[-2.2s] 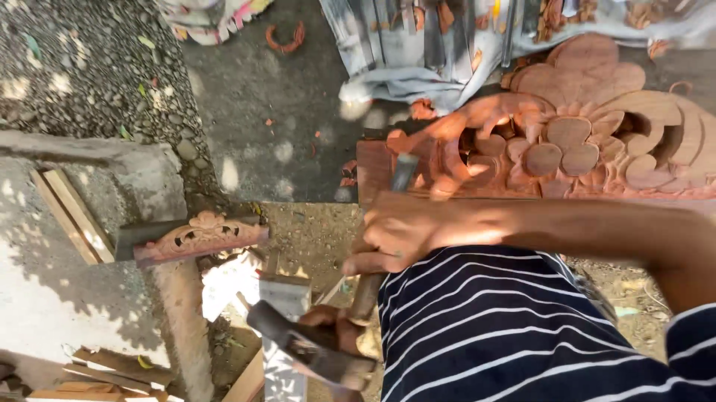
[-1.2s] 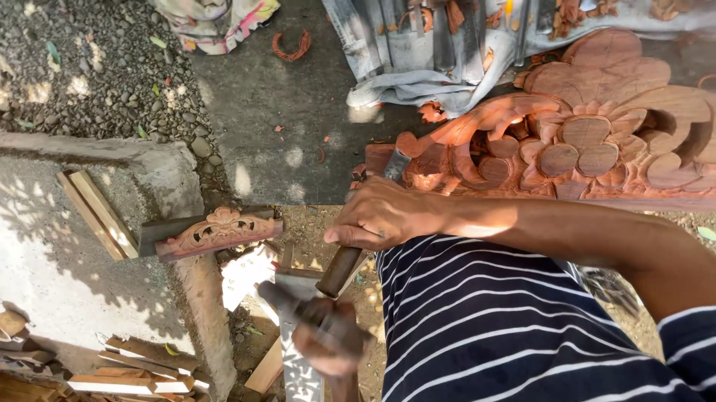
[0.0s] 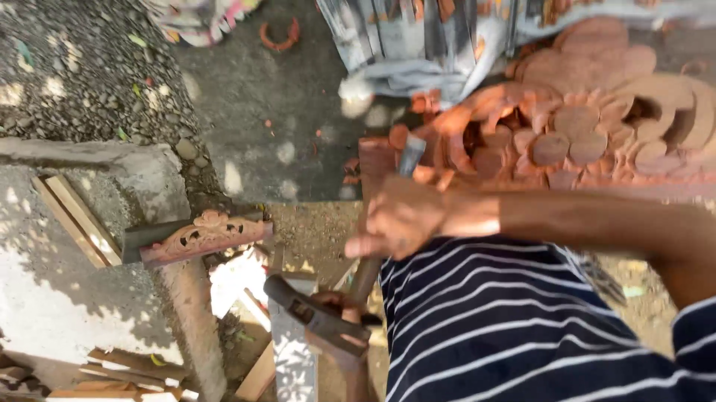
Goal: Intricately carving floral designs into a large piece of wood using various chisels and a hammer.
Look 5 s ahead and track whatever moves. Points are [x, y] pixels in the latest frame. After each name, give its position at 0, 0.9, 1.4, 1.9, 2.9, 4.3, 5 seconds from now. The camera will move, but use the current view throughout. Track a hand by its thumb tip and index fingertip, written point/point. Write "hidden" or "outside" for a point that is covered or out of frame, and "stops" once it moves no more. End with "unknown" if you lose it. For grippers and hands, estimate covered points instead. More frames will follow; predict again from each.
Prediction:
claw hammer: [315, 319] [300, 354] [297, 359] [296, 355] [322, 323] [295, 320] [316, 298]
wide chisel with long brown handle: [384, 229] [363, 226] [363, 220] [363, 221] [368, 220] [374, 224] [393, 231]
left hand: [346, 300]/[337, 298] [337, 306]/[328, 315] [338, 316]/[324, 321] [343, 312]/[328, 319] [354, 301]/[346, 304] [336, 304]/[322, 302] [344, 300]/[339, 290]
right hand: [355, 248]/[394, 234] [329, 244]/[367, 236] [333, 235]/[356, 237] [333, 234]/[362, 236] [335, 239]/[367, 236] [338, 247]/[371, 242] [359, 253]/[381, 241]

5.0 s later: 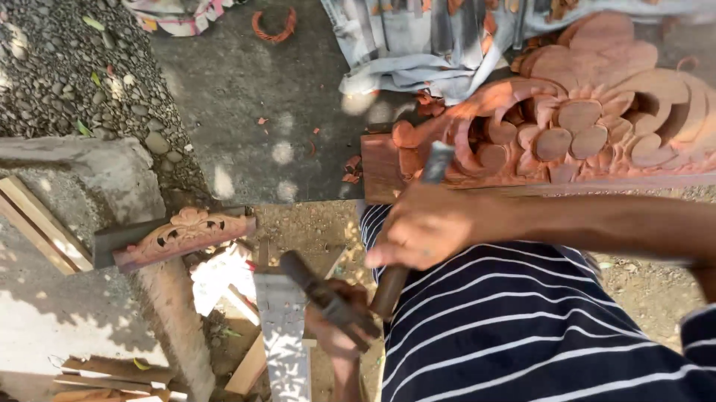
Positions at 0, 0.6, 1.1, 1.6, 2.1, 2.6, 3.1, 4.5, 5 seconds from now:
claw hammer: [329, 301] [350, 304] [305, 293] [315, 147] [397, 108] stops
wide chisel with long brown handle: [411, 232] [382, 215] [424, 263] [531, 277] [572, 296] [652, 304] [633, 304] outside outside
left hand: [355, 302]/[349, 291] [357, 314]/[347, 319] [332, 277]/[327, 272] [335, 156]/[318, 127] [544, 276]/[532, 259] outside [569, 246]/[583, 217] [536, 160]/[524, 132] outside
right hand: [377, 255]/[396, 242] [353, 229]/[362, 236] [387, 282]/[414, 275] [475, 268]/[498, 270] [558, 271]/[538, 284] [641, 284]/[617, 290] [626, 282]/[606, 287] outside outside

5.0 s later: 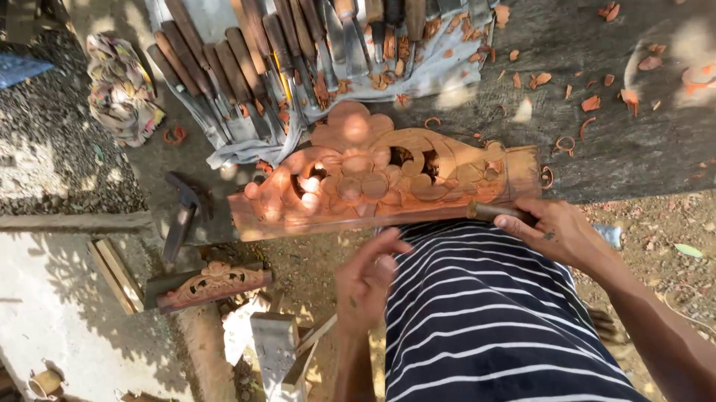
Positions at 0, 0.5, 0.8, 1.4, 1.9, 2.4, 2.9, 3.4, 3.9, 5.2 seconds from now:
claw hammer: [182, 210] [182, 210] [182, 210] [195, 205] [191, 215] [266, 181] outside outside [506, 66] outside
wide chisel with long brown handle: [540, 223] [485, 214] [457, 222] [477, 148] [484, 127] [452, 116] [443, 126] [442, 126] [423, 141] [430, 104]
right hand: [497, 221]/[517, 227] [447, 208]/[472, 217] [439, 211]/[456, 215] [444, 160]/[455, 150] [426, 144]/[441, 135] [409, 138]/[423, 132] [406, 146]/[414, 141] [410, 164]/[419, 160] [401, 167]/[411, 163] [399, 138]/[409, 121]

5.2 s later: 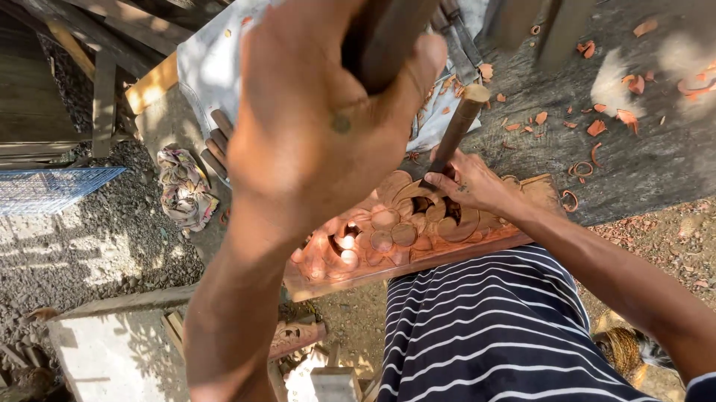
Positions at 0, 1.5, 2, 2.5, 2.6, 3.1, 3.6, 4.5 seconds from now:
claw hammer: [408, 28] [402, 102] [326, 63] [406, 124] [385, 98] [292, 126] [225, 116] [256, 147]
wide chisel with long brown handle: [450, 142] [414, 152] [408, 139] [415, 159] [428, 202] [392, 176] [378, 143] [377, 174]
left hand: [418, 50]/outside [378, 149]/[374, 72] [357, 111]/[367, 67] [371, 172]/[390, 85] [363, 168]/[372, 79] [291, 173]/[254, 104] [290, 166]/[280, 104] [267, 185]/[217, 133]
right hand: [427, 178]/[432, 160] [407, 170]/[402, 142] [402, 175]/[406, 161] [416, 190]/[417, 177] [419, 193]/[411, 179] [390, 180]/[394, 169] [388, 180]/[385, 165] [374, 173]/[367, 163]

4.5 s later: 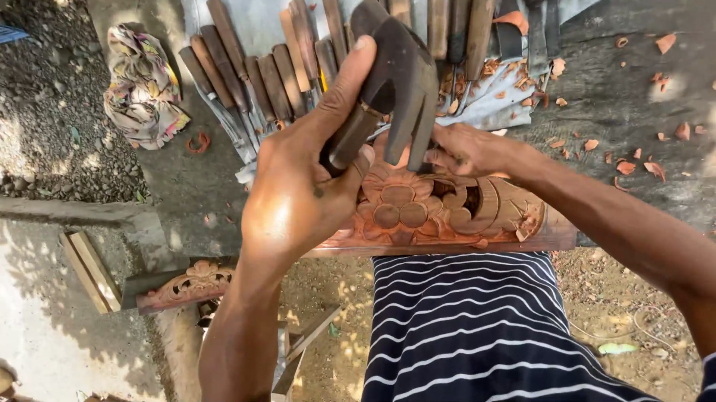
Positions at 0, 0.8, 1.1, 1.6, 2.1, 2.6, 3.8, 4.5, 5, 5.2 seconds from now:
claw hammer: [383, 95] [345, 62] [376, 129] [619, 116] outside outside outside [653, 80] outside outside
wide chisel with long brown handle: [426, 156] [413, 129] [519, 127] [544, 154] hidden hidden [520, 121] [558, 129] hidden hidden
left hand: [362, 148]/[352, 59] [339, 126]/[330, 65] [354, 173]/[371, 88] [501, 162]/[605, 76] outside outside [572, 119]/outside [536, 145]/[668, 34] [621, 182]/outside [604, 139]/outside
right hand: [425, 155]/[417, 140] [420, 167]/[414, 149] [466, 180]/[462, 165] [494, 177]/[504, 164] [495, 185]/[502, 165] [495, 193]/[489, 175] [496, 162]/[494, 154] [502, 161]/[504, 158] [501, 183]/[504, 150] [504, 185]/[503, 153]

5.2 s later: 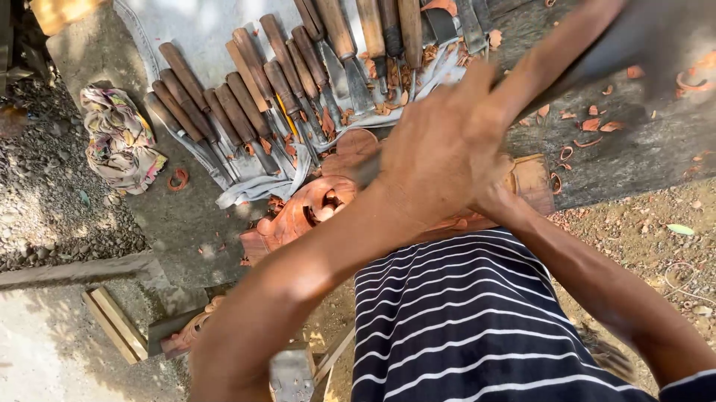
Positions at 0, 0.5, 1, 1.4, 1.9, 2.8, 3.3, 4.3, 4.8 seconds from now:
claw hammer: [610, 56] [571, 105] [544, 122] [488, 102] [302, 242] [310, 239] [314, 238] [395, 350] [399, 347]
wide chisel with long brown handle: hidden hidden hidden [465, 162] [436, 105] [355, 48] stops
wide chisel with dark wooden handle: [319, 38] [319, 38] [319, 38] [319, 38] [319, 38] [299, 42] [325, 42] [388, 245] [393, 229]
left hand: [497, 123]/[565, 38] [485, 132]/[562, 69] [508, 141]/[576, 60] [428, 158]/[472, 74] [318, 255]/[288, 233] [318, 258]/[294, 231] [317, 261]/[299, 234] [413, 330]/[407, 334] [417, 328]/[413, 338]
right hand: [452, 177]/[448, 147] [436, 196]/[436, 166] [433, 185]/[435, 150] [436, 178]/[440, 168] [449, 129]/[448, 120] [341, 62]/[335, 36] [368, 46]/[354, 20] [391, 291]/[401, 267] [386, 260]/[411, 242]

